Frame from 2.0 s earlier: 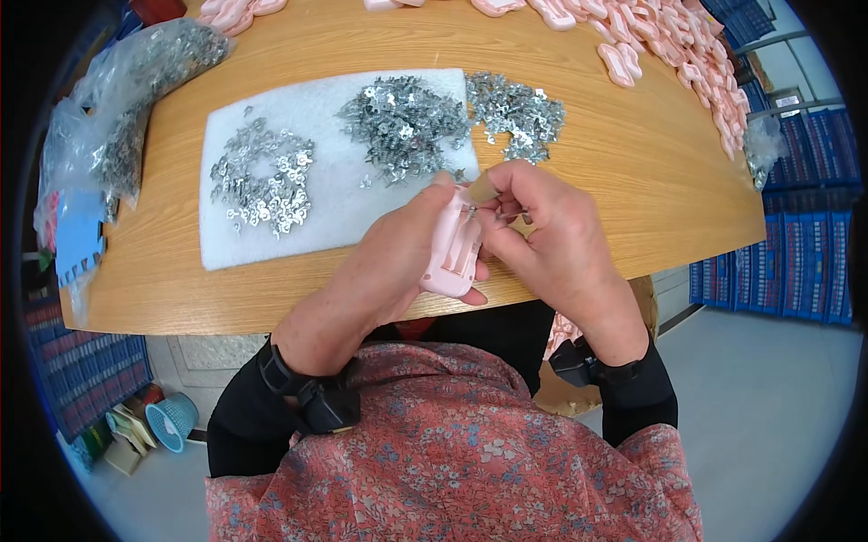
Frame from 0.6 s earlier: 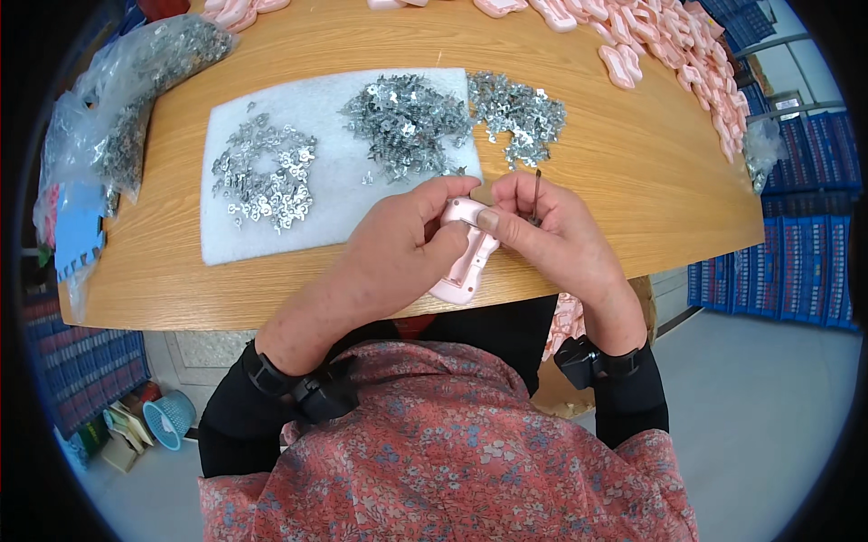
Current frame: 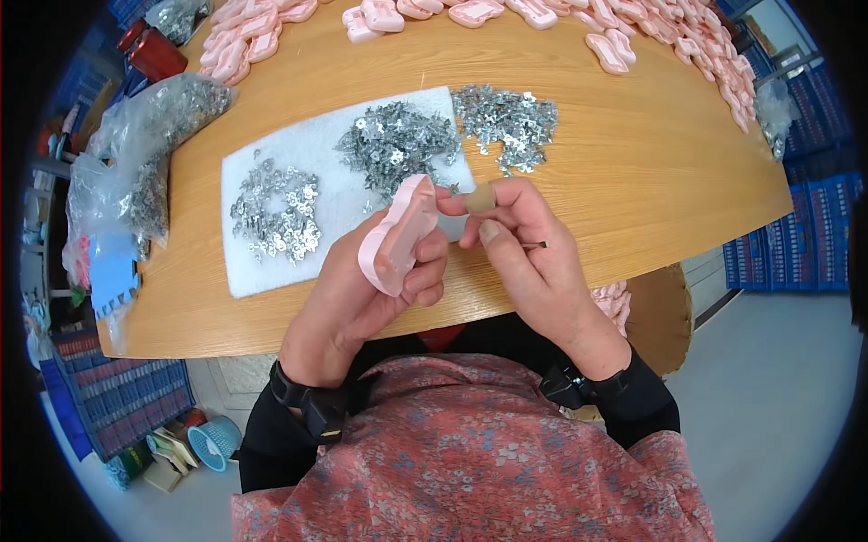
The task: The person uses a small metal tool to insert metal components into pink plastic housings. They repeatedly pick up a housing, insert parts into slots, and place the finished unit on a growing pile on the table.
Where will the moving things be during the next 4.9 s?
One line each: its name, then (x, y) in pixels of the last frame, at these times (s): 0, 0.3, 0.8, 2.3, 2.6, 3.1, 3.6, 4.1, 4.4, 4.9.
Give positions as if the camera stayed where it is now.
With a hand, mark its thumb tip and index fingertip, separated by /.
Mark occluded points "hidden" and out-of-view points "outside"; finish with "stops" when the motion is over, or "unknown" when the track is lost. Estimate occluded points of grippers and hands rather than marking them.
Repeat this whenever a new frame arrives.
pink plastic housing: (399, 234) (406, 229) (464, 291) (317, 246) (331, 247) (346, 259) (357, 270) (354, 247) (350, 202) (368, 97)
small metal screwdriver: (532, 245) (478, 308) hidden (406, 202) (415, 191) (394, 199) (358, 261) (410, 187) (398, 181) (425, 84)
left hand: (408, 199)/(452, 201) (405, 191)/(439, 195) (472, 260)/(495, 227) (334, 240)/(325, 186) (355, 248)/(351, 189) (302, 216)/(361, 206) (321, 213)/(373, 221) (307, 203)/(372, 191) (325, 149)/(377, 162) (356, 90)/(343, 68)
right hand: (483, 228)/(469, 207) (436, 285)/(446, 244) (500, 279)/(488, 243) (360, 233)/(361, 211) (371, 240)/(371, 218) (351, 223)/(354, 205) (353, 238)/(339, 225) (366, 210)/(364, 183) (355, 183)/(355, 152) (358, 102)/(360, 95)

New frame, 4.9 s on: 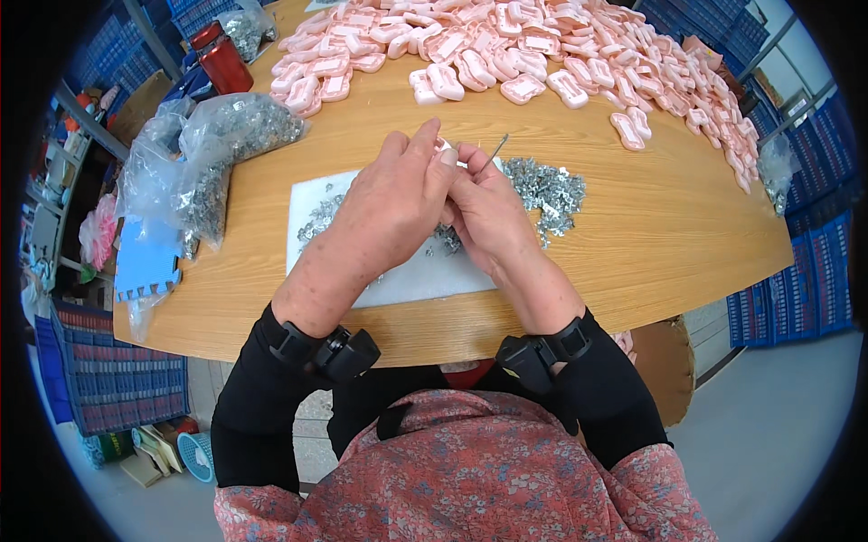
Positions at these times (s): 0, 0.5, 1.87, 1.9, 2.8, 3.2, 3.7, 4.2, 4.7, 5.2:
pink plastic housing: (446, 160) (433, 167) (381, 275) (381, 276) (328, 277) (360, 270) (397, 253) (422, 284) (435, 290) (437, 297)
small metal screwdriver: (491, 156) (475, 183) (464, 200) (472, 189) (473, 225) (473, 242) (487, 252) (489, 242) (466, 266) (487, 249)
small metal spring contact: hidden hidden hidden hidden (429, 234) (424, 245) (430, 255) (433, 254) (437, 262) (442, 273)
left hand: (446, 154)/(426, 130) (432, 167)/(433, 131) (389, 257)/(400, 237) (388, 258)/(399, 237) (332, 258)/(342, 227) (372, 256)/(387, 229) (420, 257)/(428, 224) (388, 236)/(448, 246) (409, 247)/(456, 255) (412, 248)/(450, 239)
right hand: (438, 162)/(435, 156) (433, 167)/(421, 165) (431, 198)/(419, 192) (436, 197)/(424, 192) (439, 238)/(435, 227) (434, 242)/(427, 224) (445, 257)/(443, 232) (445, 253)/(445, 226) (450, 263)/(446, 244) (454, 267)/(442, 253)

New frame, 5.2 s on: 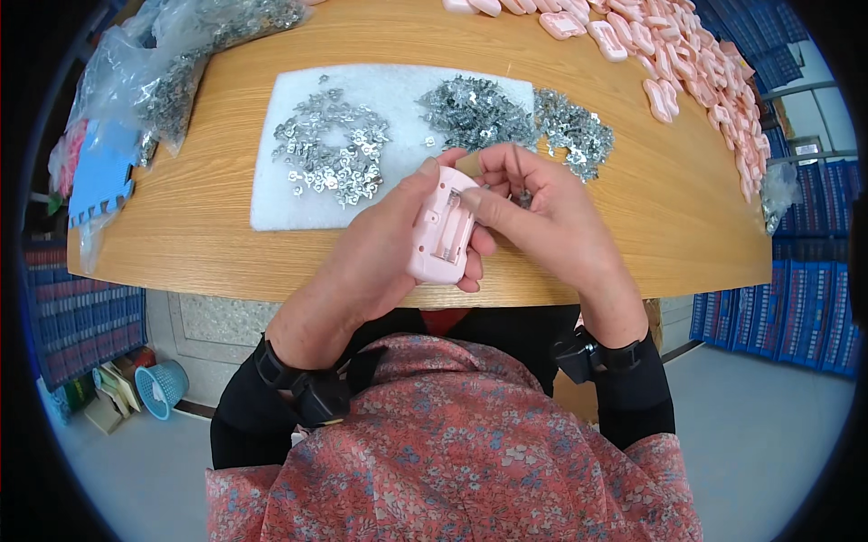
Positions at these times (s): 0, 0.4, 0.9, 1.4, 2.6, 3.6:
pink plastic housing: (445, 226) (450, 233) (455, 226) (421, 223) (327, 206) (433, 213)
small metal screwdriver: (521, 179) (529, 175) (558, 168) (536, 185) (421, 153) (480, 184)
left hand: (423, 161)/(466, 160) (435, 166)/(476, 169) (457, 196)/(471, 177) (433, 182)/(479, 192) (340, 182)/(357, 147) (394, 152)/(455, 163)
right hand: (477, 193)/(461, 174) (474, 191)/(459, 178) (491, 180)/(482, 169) (471, 206)/(473, 194) (442, 152)/(447, 147) (465, 188)/(470, 174)

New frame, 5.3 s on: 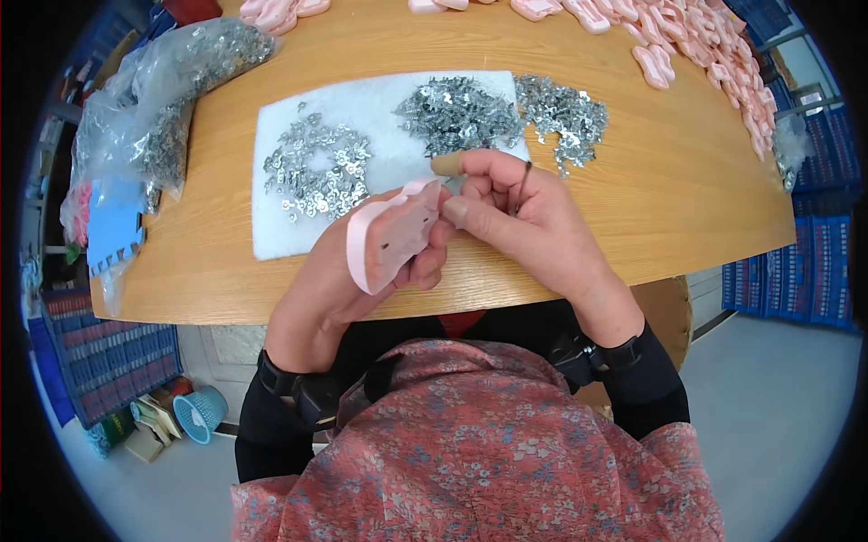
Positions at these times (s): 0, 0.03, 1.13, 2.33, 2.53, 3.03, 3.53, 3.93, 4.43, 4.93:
pink plastic housing: (393, 236) (392, 235) (481, 255) hidden hidden hidden hidden hidden hidden hidden
small metal screwdriver: (522, 187) (518, 185) (602, 208) hidden hidden hidden hidden hidden hidden hidden
pink plastic housing: (654, 65) (654, 65) (654, 65) (654, 65) (654, 65) (654, 65) (654, 65) (654, 65) (654, 65) (592, 58)
pink plastic housing: (536, 8) (536, 8) (536, 8) (536, 8) (536, 8) (566, 36) (539, 45) (539, 45) (539, 45) (518, 65)
bunch of pink plastic housings: hidden hidden outside outside outside outside (400, 2) (403, 14) (403, 14) hidden
bunch of pink plastic housings: hidden hidden hidden (624, 11) (617, 9) outside outside outside (487, 18) (471, 7)
left hand: (404, 186)/(448, 196) (401, 185)/(447, 196) (495, 225)/(539, 232) (554, 32)/outside (549, 27)/outside (465, 22)/outside (416, 23)/outside outside (455, 8)/outside (525, 52)/(537, 34)
right hand: (453, 202)/(446, 184) (452, 205)/(445, 185) (531, 243)/(505, 231) (645, 46)/(666, 38) (634, 14)/(652, 13) outside outside outside (580, 10)/outside (577, 66)/(583, 41)

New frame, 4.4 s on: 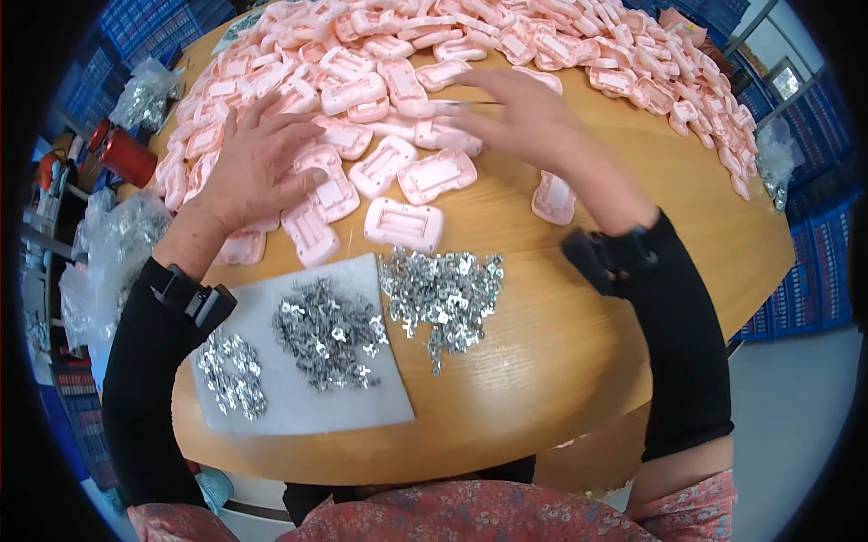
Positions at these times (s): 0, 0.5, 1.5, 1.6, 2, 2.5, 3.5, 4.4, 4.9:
small metal screwdriver: hidden hidden hidden hidden hidden (452, 492) (459, 446) (443, 457) (401, 449)
pink plastic housing: (555, 195) (484, 186) (355, 485) (342, 483) (321, 470) (357, 460) (311, 472) (342, 474) (348, 468)
pink plastic housing: (403, 225) (404, 214) (360, 215) stops
bunch of pink plastic housings: (359, 165) (335, 161) (285, 182) stops
small metal contact plate: hidden hidden hidden hidden (458, 366) (410, 461) (398, 439) (393, 452) (372, 435)
left hand: (313, 176)/(310, 134) (402, 203)/(417, 169) (362, 439)/(391, 406) (355, 445)/(382, 402) (351, 449)/(371, 408) (406, 455)/(415, 402) (288, 391)/(369, 387) (344, 418)/(393, 400) (348, 413)/(393, 402)
right hand: (457, 123)/(470, 79) (473, 194)/(485, 149) (452, 440)/(471, 422) (463, 392)/(477, 375) (465, 367)/(469, 358) (419, 453)/(416, 453) (407, 449)/(411, 430) (405, 464)/(408, 449) (393, 441)/(385, 432)

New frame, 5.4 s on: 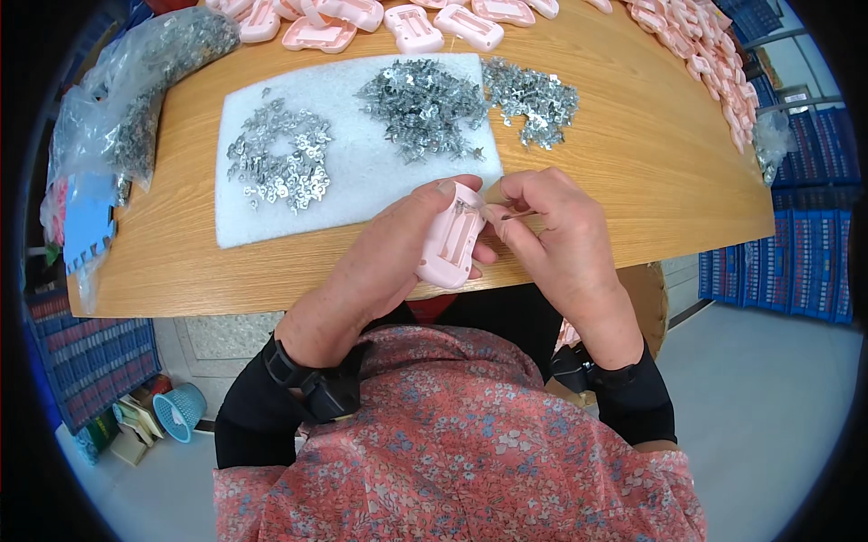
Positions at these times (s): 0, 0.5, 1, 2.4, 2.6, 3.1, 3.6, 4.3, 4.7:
small metal screwdriver: (519, 215) (524, 218) (508, 223) (516, 214) (510, 208) (531, 216) (539, 222) (521, 236) (520, 265)
pink plastic housing: (452, 236) (450, 239) (451, 242) (454, 239) (458, 243) (453, 241) (465, 231) (417, 218) (442, 203)
left hand: (441, 184)/(482, 193) (448, 186)/(484, 190) (450, 190)/(485, 203) (450, 193)/(479, 203) (459, 195)/(490, 206) (449, 182)/(485, 194) (458, 215)/(479, 190) (425, 181)/(464, 189) (445, 175)/(466, 168)
right hand: (498, 220)/(498, 193) (482, 217)/(487, 197) (482, 217)/(487, 199) (483, 220)/(493, 201) (481, 216)/(491, 199) (481, 218)/(495, 187) (489, 227)/(493, 201) (486, 222)/(480, 201) (455, 265)/(484, 210)

